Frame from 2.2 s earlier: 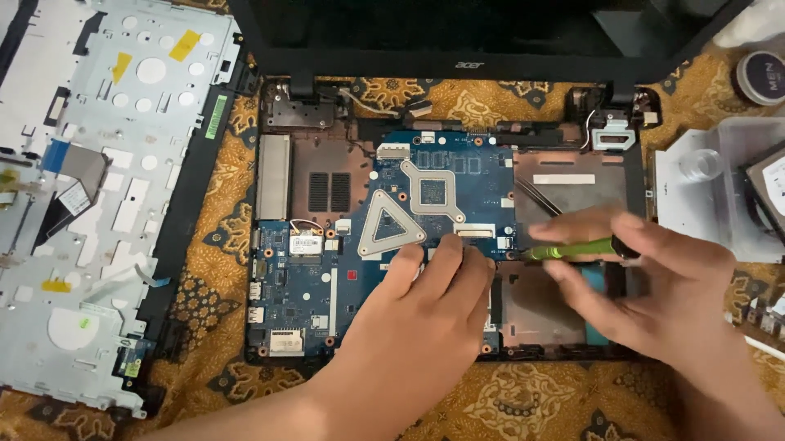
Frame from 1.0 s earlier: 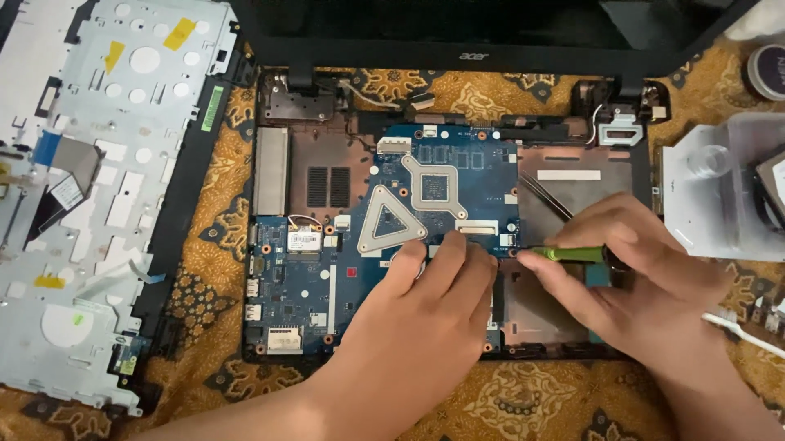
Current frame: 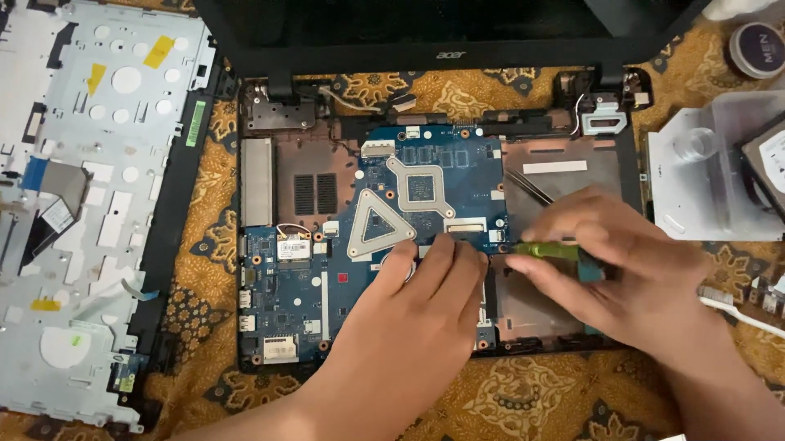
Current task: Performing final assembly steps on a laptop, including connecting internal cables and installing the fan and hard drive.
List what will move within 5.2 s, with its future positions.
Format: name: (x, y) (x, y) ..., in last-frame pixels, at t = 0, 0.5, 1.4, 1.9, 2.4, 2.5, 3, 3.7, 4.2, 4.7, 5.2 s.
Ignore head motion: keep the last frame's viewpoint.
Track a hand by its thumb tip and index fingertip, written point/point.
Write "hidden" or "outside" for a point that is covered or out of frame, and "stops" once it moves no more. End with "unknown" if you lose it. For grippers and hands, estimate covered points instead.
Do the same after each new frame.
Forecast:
green precision screwdriver: (561, 251) (564, 245) (558, 245) (551, 250) (563, 246) (572, 239) (560, 244) (555, 251) (559, 240) (558, 244) (566, 238)
left hand: (469, 306)/(467, 279) (474, 306)/(467, 280) (477, 310)/(464, 284) (478, 306)/(465, 277) (473, 307)/(463, 284) (473, 307)/(463, 285) (471, 306)/(461, 284) (474, 306)/(462, 283) (472, 307)/(461, 286) (472, 306)/(461, 282) (446, 314)/(454, 261)
right hand: (516, 255)/(536, 245) (536, 261)/(567, 216) (540, 270)/(588, 206) (528, 267)/(577, 209) (535, 257)/(563, 214) (536, 236)/(546, 221) (510, 256)/(524, 222) (537, 272)/(571, 215) (538, 255)/(577, 194) (543, 270)/(587, 206) (538, 262)/(611, 190)

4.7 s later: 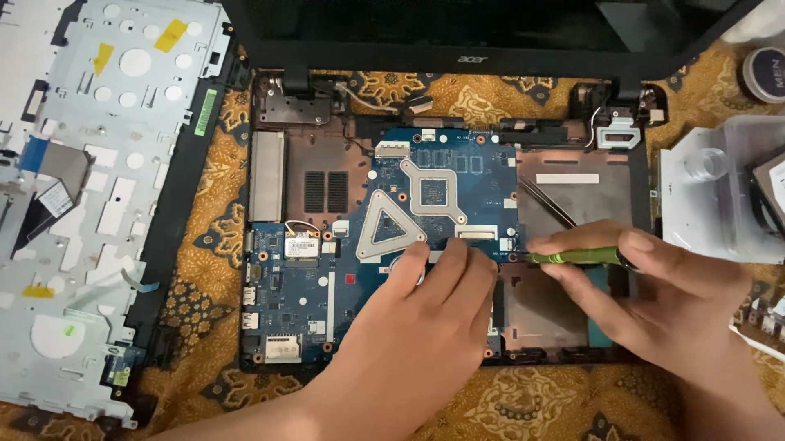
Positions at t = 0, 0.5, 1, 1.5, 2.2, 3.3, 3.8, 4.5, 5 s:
green precision screwdriver: (579, 256) (589, 251) (496, 260) (472, 265) (466, 261) (512, 250) (536, 285) (479, 326) (493, 302)
tiny black screw: hidden hidden hidden hidden hidden (417, 323) (409, 322) (399, 319) (400, 316)
left hand: (483, 314)/(472, 289) (457, 320)/(467, 267) (382, 322)/(380, 276) (377, 318)/(373, 274) (383, 318)/(372, 269) (405, 335)/(401, 317) (404, 326)/(396, 317) (401, 320)/(395, 316) (402, 317)/(396, 314)
right hand: (558, 281)/(617, 221) (554, 273)/(644, 207) (472, 290)/(552, 207) (526, 245)/(448, 245) (461, 297)/(512, 230) (508, 271)/(560, 179) (491, 300)/(498, 265) (543, 284)/(456, 299) (554, 268)/(480, 277)

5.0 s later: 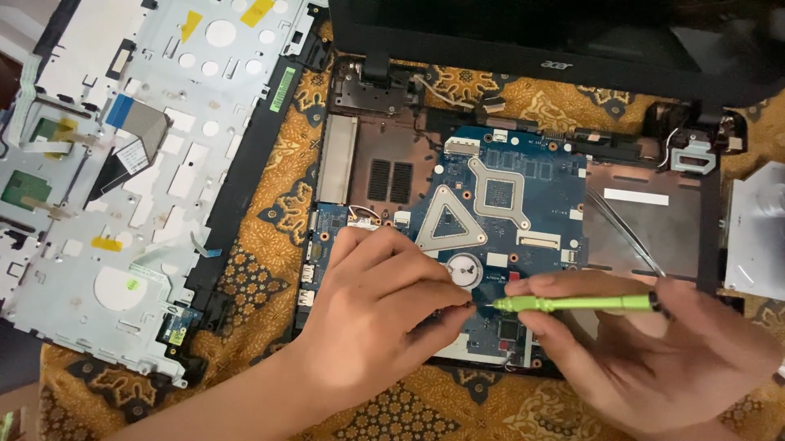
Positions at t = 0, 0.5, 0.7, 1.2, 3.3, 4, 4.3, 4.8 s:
green precision screwdriver: (574, 303) (577, 279) (578, 279) (646, 256) hidden (555, 363) (568, 344) (593, 309)
tiny black screw: (473, 305) (473, 301) (474, 299) hidden hidden hidden hidden (473, 271)
left hand: (475, 306)/(468, 302) (471, 306)/(467, 300) (474, 306)/(466, 297) (459, 286)/(465, 275) (473, 298)/(479, 227) (475, 291)/(488, 246) (471, 289)/(483, 245) (466, 290)/(476, 261)
right hand: (649, 275)/(560, 277) (556, 323)/(666, 253) (560, 323)/(669, 257) (604, 260)/(624, 252) unknown

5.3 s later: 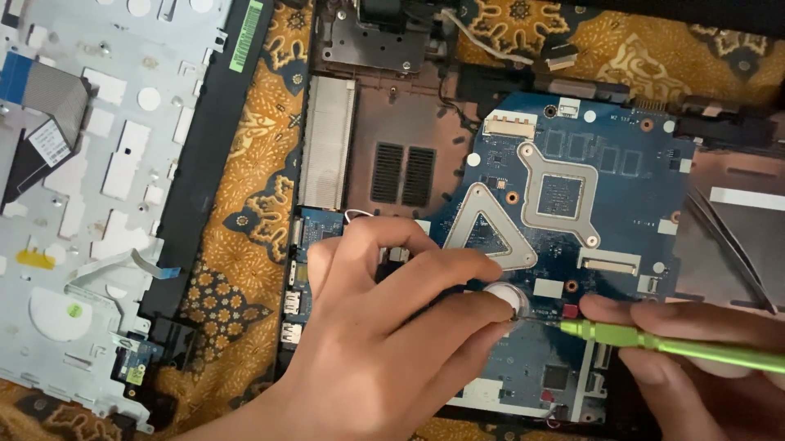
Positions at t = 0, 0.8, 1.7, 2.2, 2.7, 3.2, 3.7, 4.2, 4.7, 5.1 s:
green precision screwdriver: (669, 345) (689, 342) (740, 432) outside outside outside outside outside outside outside
tiny black screw: (515, 318) (517, 344) (525, 361) (583, 406) hidden hidden hidden hidden hidden hidden
left hand: (499, 331)/(512, 316) (501, 352)/(519, 332) (517, 364)/(526, 357) (581, 404)/(590, 409) (717, 155)/(723, 138) (646, 120)/(688, 108) (638, 122)/(656, 94) (626, 110)/(646, 87) (619, 116)/(634, 101) (640, 113)/(612, 100)
right hand: (627, 365)/(634, 296) (661, 342)/(667, 306) outside outside unknown

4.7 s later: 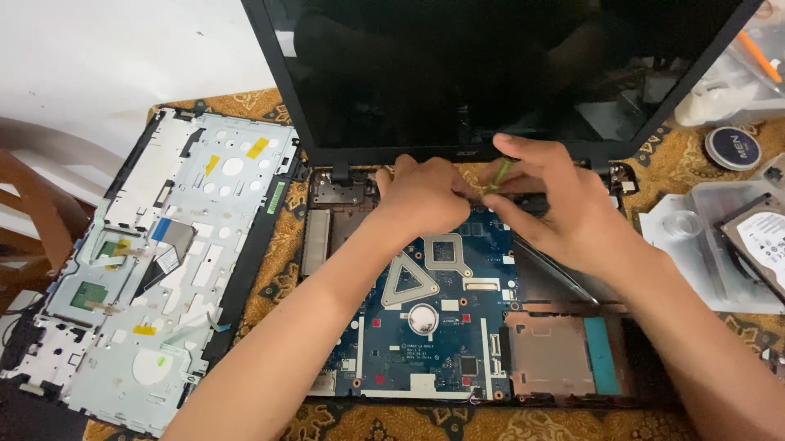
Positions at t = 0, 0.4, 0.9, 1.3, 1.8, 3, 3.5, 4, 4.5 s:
green precision screwdriver: (502, 173) (504, 175) (502, 167) (490, 179) (500, 177) (662, 226) (568, 252) (595, 239) (608, 230)
metal tweezers: (557, 269) (557, 269) (557, 269) (557, 269) (557, 269) (557, 269) (547, 269) (561, 260) (572, 257)
left hand: (450, 208)/(472, 202) (456, 205)/(457, 202) (459, 201)/(456, 200) (457, 202)/(455, 208) (453, 207)/(461, 209) (471, 213)/(486, 205) (486, 209)/(486, 210) (491, 258)/(528, 245) (482, 257)/(521, 260)
right hand: (495, 204)/(503, 145) (501, 200)/(508, 141) (489, 195)/(505, 134) (485, 203)/(487, 148) (498, 204)/(509, 144) (651, 250)/(696, 166) (570, 295)/(562, 268) (596, 274)/(592, 257) (615, 272)/(614, 259)

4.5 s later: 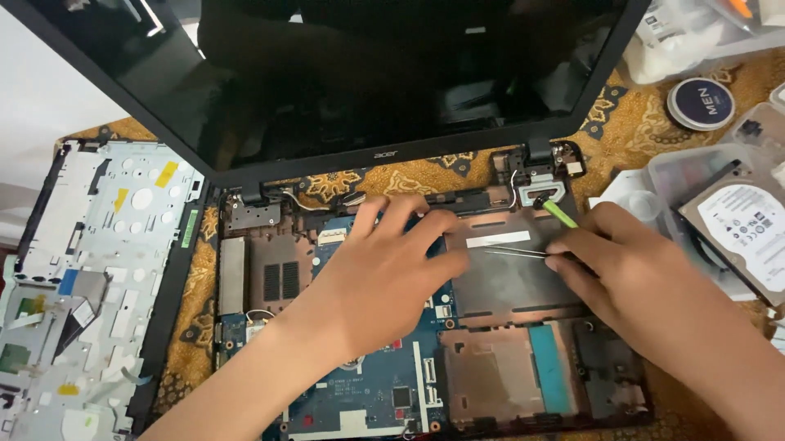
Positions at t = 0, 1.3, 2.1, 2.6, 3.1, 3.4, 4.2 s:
green precision screwdriver: (561, 216) (531, 231) (544, 249) stops
left hand: (406, 272)/(451, 270) (246, 352)/(265, 325) unknown
right hand: (562, 269)/(560, 253) (551, 249)/(536, 231) outside (594, 259)/(596, 275) (578, 218)/(610, 238) (574, 216)/(619, 256) outside

